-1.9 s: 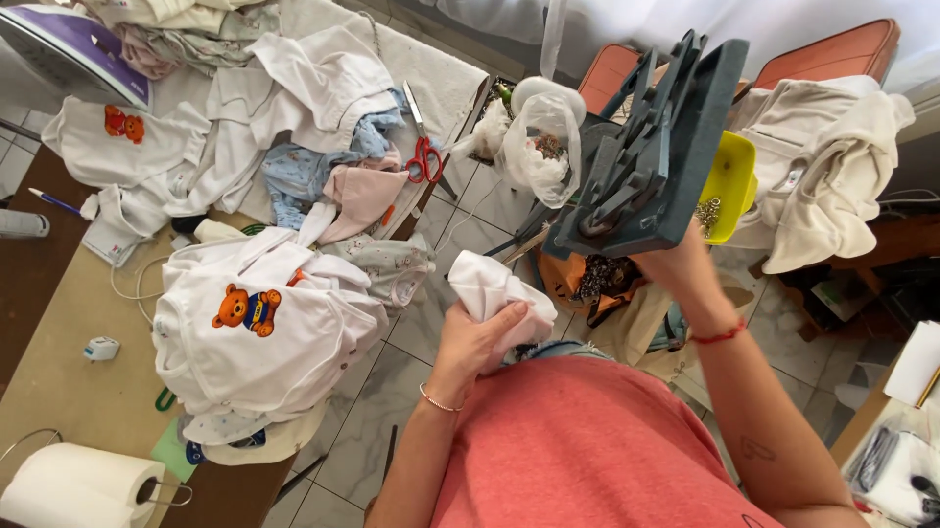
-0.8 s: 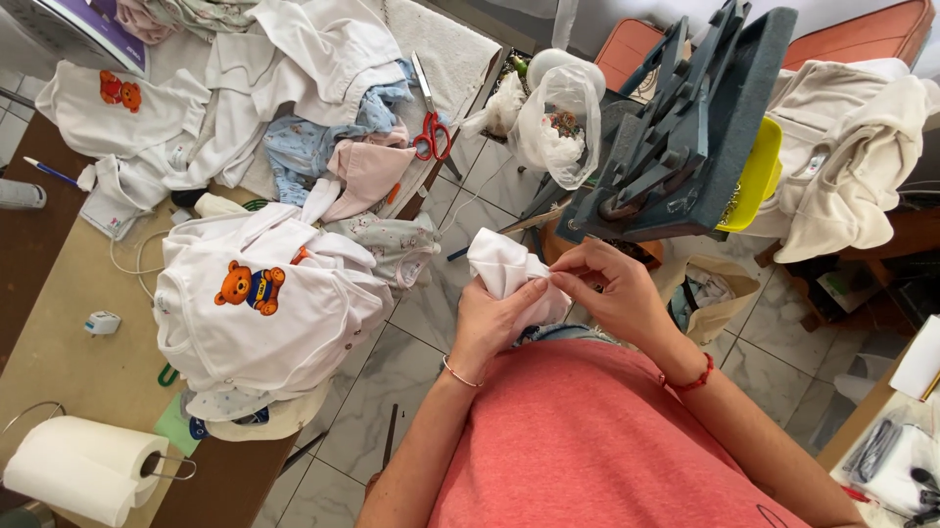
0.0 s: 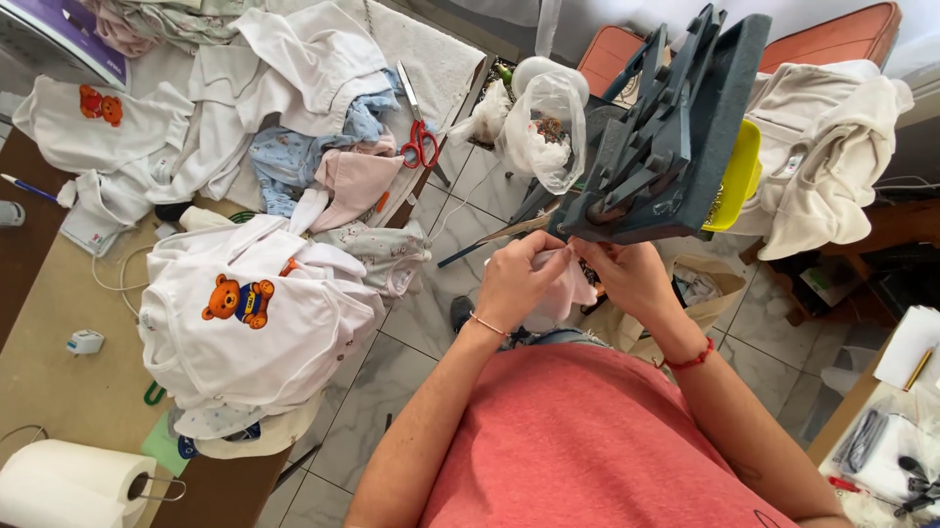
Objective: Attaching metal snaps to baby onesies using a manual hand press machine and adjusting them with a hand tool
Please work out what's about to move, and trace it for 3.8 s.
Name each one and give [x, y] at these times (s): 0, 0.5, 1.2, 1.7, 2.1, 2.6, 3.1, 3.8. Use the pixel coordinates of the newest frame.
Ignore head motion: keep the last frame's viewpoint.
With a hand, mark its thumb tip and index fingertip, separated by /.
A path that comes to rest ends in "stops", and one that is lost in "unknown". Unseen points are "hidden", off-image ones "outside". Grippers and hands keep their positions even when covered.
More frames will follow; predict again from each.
white baby onesie with teddy bear print: [558, 289] [562, 266] [564, 262] [502, 225] [494, 242] [497, 235] [500, 225] [531, 284]
left hand: [574, 253]/[568, 250] [564, 238]/[562, 237] [560, 232]/[559, 233] [558, 231]/[558, 234] [554, 233]/[556, 234] [554, 229]/[556, 231] [557, 230]/[557, 235] [528, 276]/[528, 274]
right hand: [583, 242]/[579, 241] [579, 224]/[585, 211] [581, 219]/[579, 203] [587, 224]/[577, 211] [587, 241]/[575, 227] [570, 229]/[569, 210] [626, 257]/[632, 245] [692, 132]/[694, 139]

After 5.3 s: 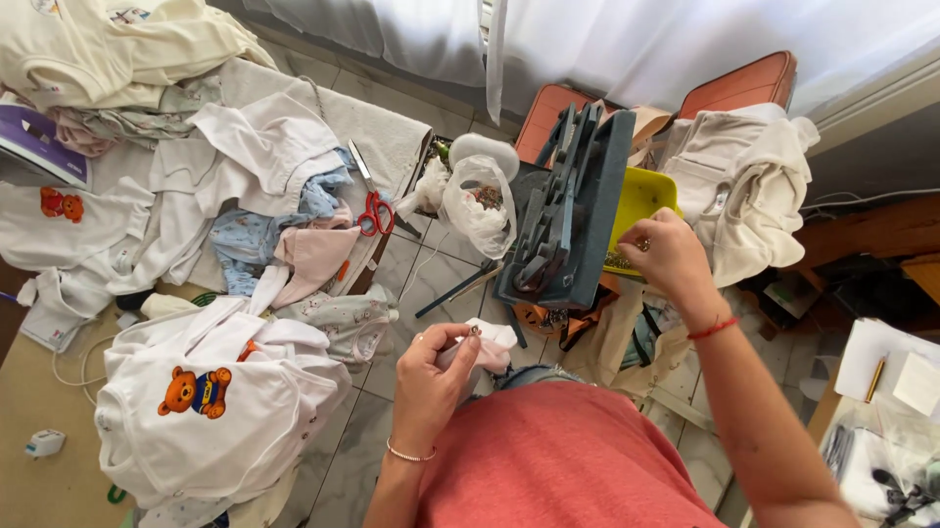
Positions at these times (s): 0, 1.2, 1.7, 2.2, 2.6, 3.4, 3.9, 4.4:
white baby onesie with teddy bear print: [486, 348] [478, 340] [438, 351] [360, 409] outside [82, 443] [172, 392] [100, 423]
left hand: [474, 342]/[473, 335] [470, 334]/[470, 331] [420, 329]/[421, 326] [288, 449]/[289, 445] outside outside [100, 371]/[61, 368] [115, 491]/[111, 490]
right hand: [621, 246]/[622, 247] [550, 283]/[536, 280] [504, 291]/[513, 289] [424, 398]/[415, 388] [192, 395]/[183, 380] [145, 356]/[120, 344] [184, 306]/[194, 304] [97, 391]/[97, 372]

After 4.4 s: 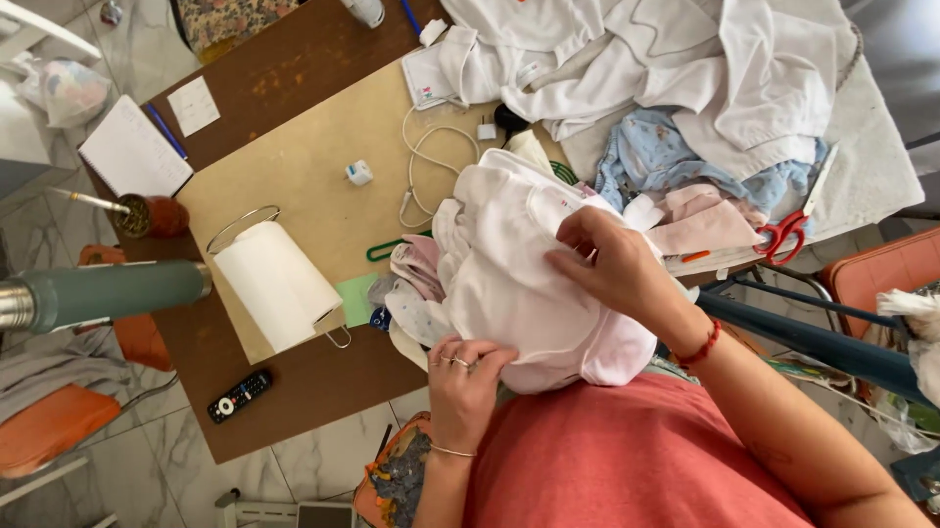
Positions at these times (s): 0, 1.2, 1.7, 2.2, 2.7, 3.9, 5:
white baby onesie with teddy bear print: [536, 286] [553, 287] [551, 286] [565, 267] [552, 270] [793, 422] outside
left hand: [503, 349]/[511, 353] [525, 318]/[534, 323] [540, 182]/[525, 179] [599, 279]/[583, 280] [611, 321]/[587, 314] outside/[783, 511] outside
right hand: [554, 256]/[567, 241] [651, 214]/[640, 197] [651, 234]/[642, 236] [619, 281]/[621, 212] [622, 312]/[612, 221] outside/[809, 374] outside

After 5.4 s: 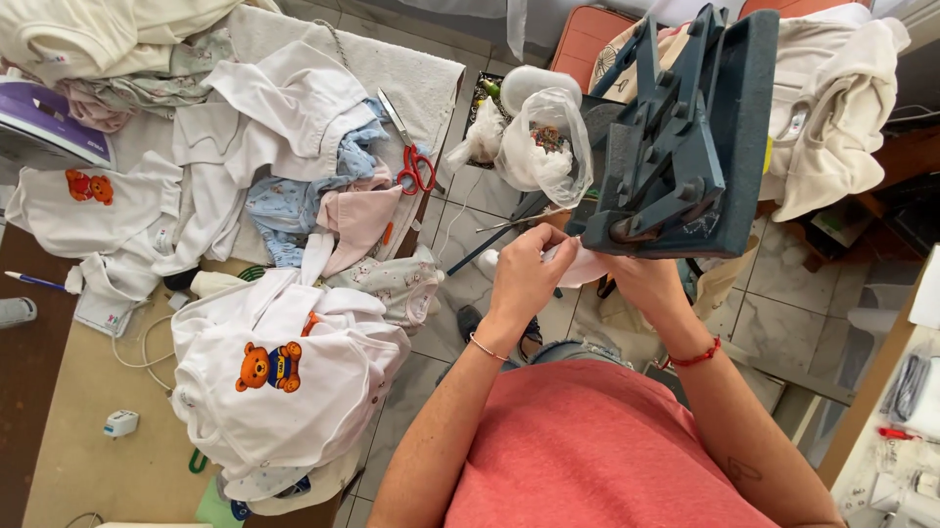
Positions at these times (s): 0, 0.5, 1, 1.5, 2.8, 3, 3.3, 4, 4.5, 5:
white baby onesie with teddy bear print: [579, 264] [574, 273] [570, 254] [571, 265] [552, 314] [539, 319] [529, 320] [544, 314] [533, 310] [529, 311]
left hand: [575, 241]/[571, 247] [571, 244]/[569, 246] [562, 237]/[562, 243] [572, 264]/[572, 256] [560, 335]/[556, 343] [562, 337]/[554, 336] [556, 340]/[549, 339] [560, 334]/[556, 344] [556, 332]/[548, 331] [553, 331]/[548, 329]
right hand: [579, 235]/[580, 216] [584, 232]/[586, 215] [615, 262]/[600, 249] [587, 254]/[587, 265] [635, 226]/[636, 220] [614, 231]/[620, 189] [608, 242]/[607, 206] [712, 181]/[708, 177] [693, 189]/[700, 184] [660, 200]/[667, 197]

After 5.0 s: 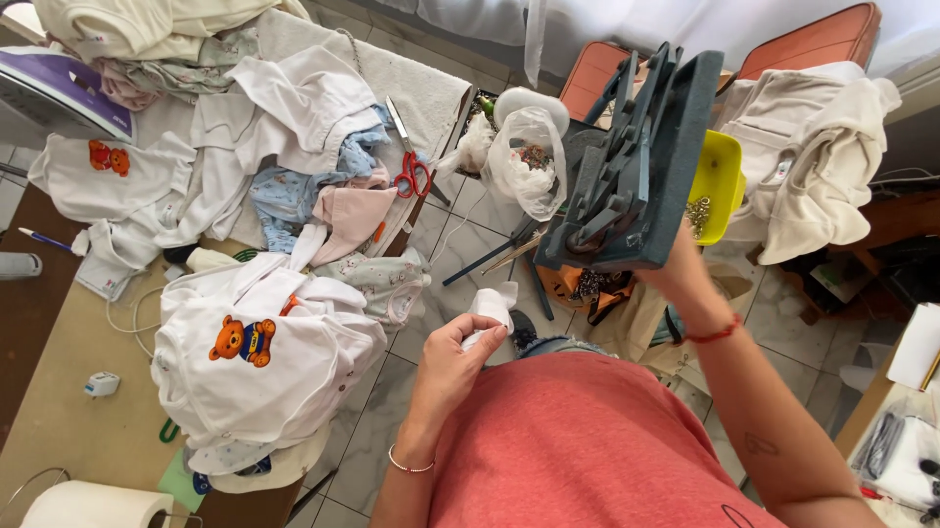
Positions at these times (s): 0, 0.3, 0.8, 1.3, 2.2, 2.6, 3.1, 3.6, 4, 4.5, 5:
white baby onesie with teddy bear print: [491, 311] [488, 312] [467, 314] outside [199, 364] [218, 345] [200, 372] [209, 373] [185, 380] [160, 378] [228, 352]
left hand: [507, 329]/[504, 328] [500, 329]/[496, 329] [474, 335]/[477, 333] outside [181, 376]/[170, 375] [225, 352]/[218, 347] [104, 492]/[113, 483] [82, 402]/[91, 399] [145, 378]/[124, 348] [58, 382]/outside [180, 424]/[125, 416]
right hand: [623, 219]/[629, 216] [569, 228]/[575, 228] [564, 277]/[570, 279] [361, 363]/[370, 359] [237, 285]/[256, 293] [237, 298]/[268, 290] [206, 290]/[186, 260] [211, 307]/[215, 286] [182, 325]/[175, 305] [199, 311]/[201, 292] [215, 287]/[227, 272]

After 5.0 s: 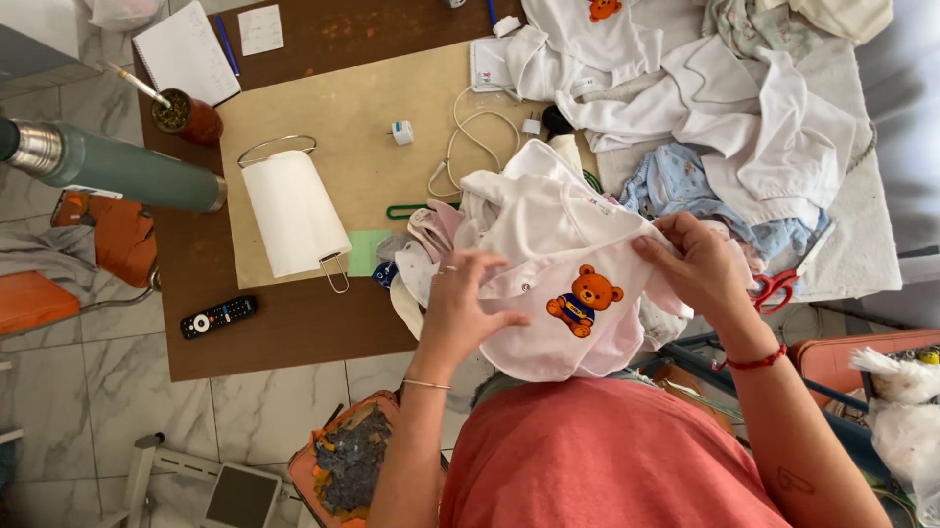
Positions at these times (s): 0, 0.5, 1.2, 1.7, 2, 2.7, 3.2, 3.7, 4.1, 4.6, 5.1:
white baby onesie with teddy bear print: [558, 276] [556, 278] [540, 281] [538, 281] [540, 280] [541, 283] [543, 283] [542, 289] [529, 294] [529, 293] [537, 285]
left hand: [535, 324]/[503, 264] [491, 239]/[478, 246] [471, 232]/[477, 235] [483, 242]/[482, 234] [480, 242]/[481, 233] [497, 244]/[496, 237] [488, 246]/[468, 249] [497, 257]/[476, 252] [458, 327]/[447, 312] [447, 356]/[451, 367] [457, 362]/[443, 364]
right hand: [633, 243]/[645, 239] [637, 227]/[644, 234] [495, 243]/[497, 242] [500, 243]/[503, 239] [500, 241]/[501, 238] [494, 241]/[497, 235] [489, 241]/[501, 236] [487, 241]/[504, 244] [525, 256]/[522, 225] [525, 415]/[507, 355] [509, 360]/[513, 350]

